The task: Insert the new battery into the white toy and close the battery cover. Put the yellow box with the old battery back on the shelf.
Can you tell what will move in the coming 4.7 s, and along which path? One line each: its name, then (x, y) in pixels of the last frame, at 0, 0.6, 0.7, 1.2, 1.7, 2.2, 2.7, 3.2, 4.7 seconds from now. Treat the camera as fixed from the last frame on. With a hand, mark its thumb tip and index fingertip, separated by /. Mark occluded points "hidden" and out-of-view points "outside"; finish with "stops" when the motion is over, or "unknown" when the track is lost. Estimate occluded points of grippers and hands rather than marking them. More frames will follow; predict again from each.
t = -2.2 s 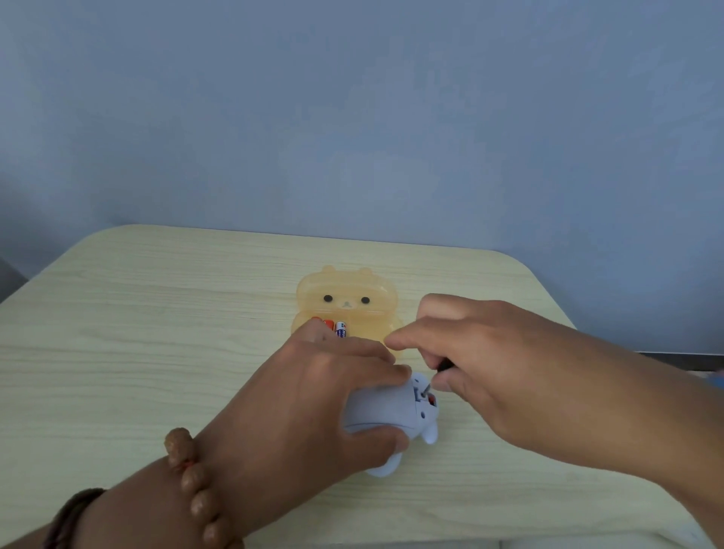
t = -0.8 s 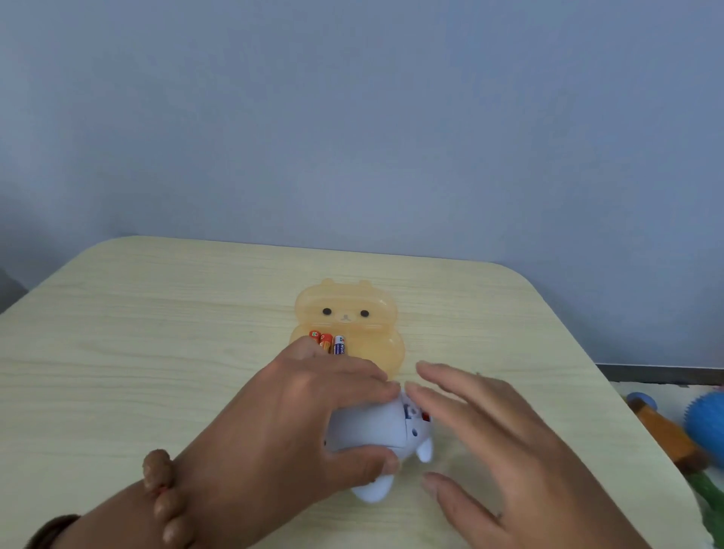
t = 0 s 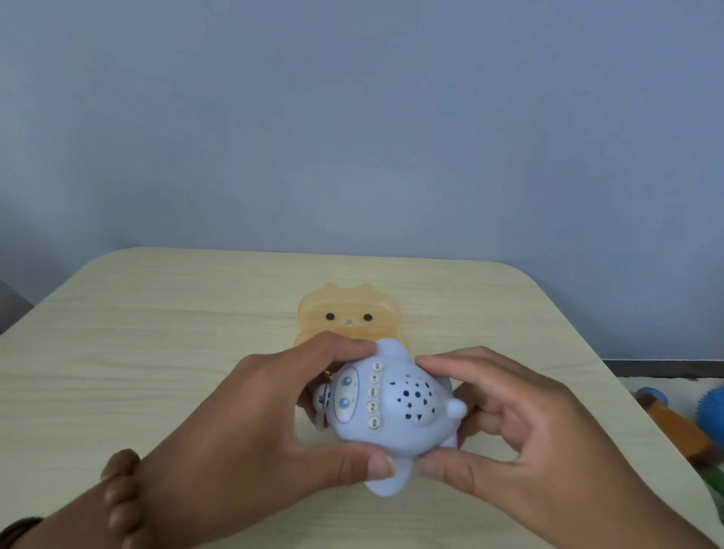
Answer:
white toy airplane: (385, 408) (332, 242) (333, 249) (329, 259) stops
yellow bear-face box with batteries: (351, 326) (351, 326) (351, 326) (351, 326) (340, 350) (334, 473) (346, 490) (337, 499) (341, 480)
left hand: (395, 489)/(388, 357) (326, 257)/(318, 229) (327, 265)/(321, 235) (321, 267)/(312, 236) (309, 406)/(307, 382) outside/(272, 527) outside/(322, 427) outside/(324, 449) (334, 528)/outside
right hand: (419, 470)/(411, 367) (343, 257)/(345, 234) (343, 265)/(343, 236) (354, 258)/(363, 232) (383, 311)/(382, 314) (394, 410)/(401, 384) (420, 537)/(396, 453) outside/(374, 452) (370, 529)/outside

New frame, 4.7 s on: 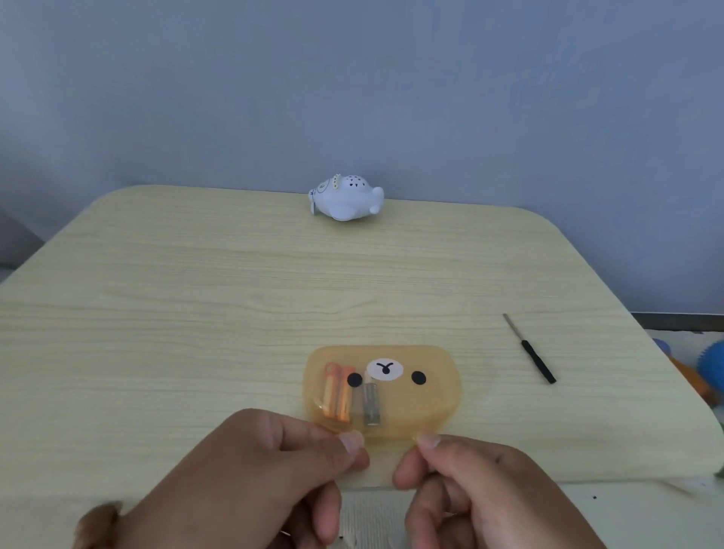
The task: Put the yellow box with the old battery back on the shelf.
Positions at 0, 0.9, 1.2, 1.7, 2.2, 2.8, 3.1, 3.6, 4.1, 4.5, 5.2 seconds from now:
yellow bear-face box with batteries: (382, 391) (378, 394) (381, 396) (368, 396) (343, 376) outside hidden hidden hidden hidden hidden
small black screwdriver: (528, 348) (528, 348) (528, 348) (528, 348) (526, 344) outside hidden hidden hidden hidden hidden
left hand: (371, 436)/(378, 463) (394, 471)/(367, 497) (381, 478)/(362, 512) (379, 473)/(351, 336) (328, 449)/(344, 322) outside unknown
right hand: (400, 441)/(393, 501) (403, 448)/(380, 492) (408, 454)/(391, 515) (393, 437)/(377, 485) (521, 366)/(523, 362) outside unknown

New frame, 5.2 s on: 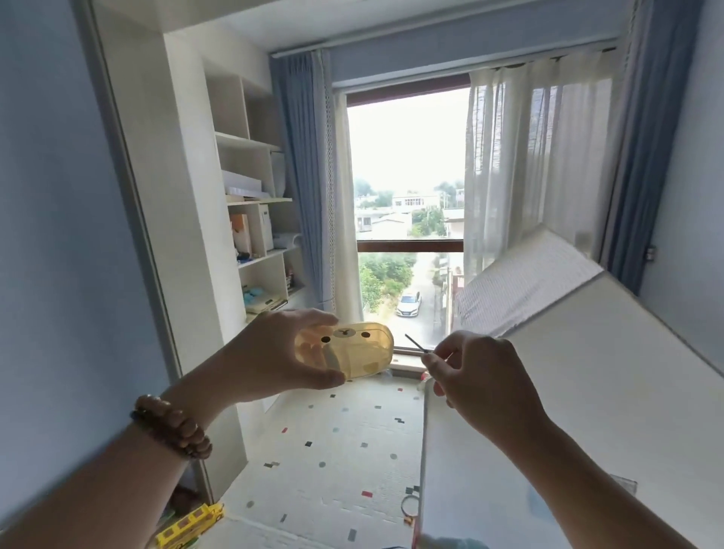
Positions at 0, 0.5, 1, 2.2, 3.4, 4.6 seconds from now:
yellow bear-face box with batteries: (345, 350) (286, 314) (302, 275) (328, 243) (291, 237) (271, 249)
small black screwdriver: (428, 352) (344, 316) (348, 276) (351, 242) (304, 235) (277, 247)
left hand: (344, 383)/(341, 317) (279, 331)/(289, 292) (301, 286)/(301, 262) (326, 248)/(328, 240) (295, 241)/(289, 235) (273, 252)/(267, 246)
right hand: (420, 352)/(431, 364) (343, 317)/(350, 324) (347, 279)/(351, 283) (352, 244)/(353, 247) (305, 235)/(306, 239) (276, 247)/(277, 249)

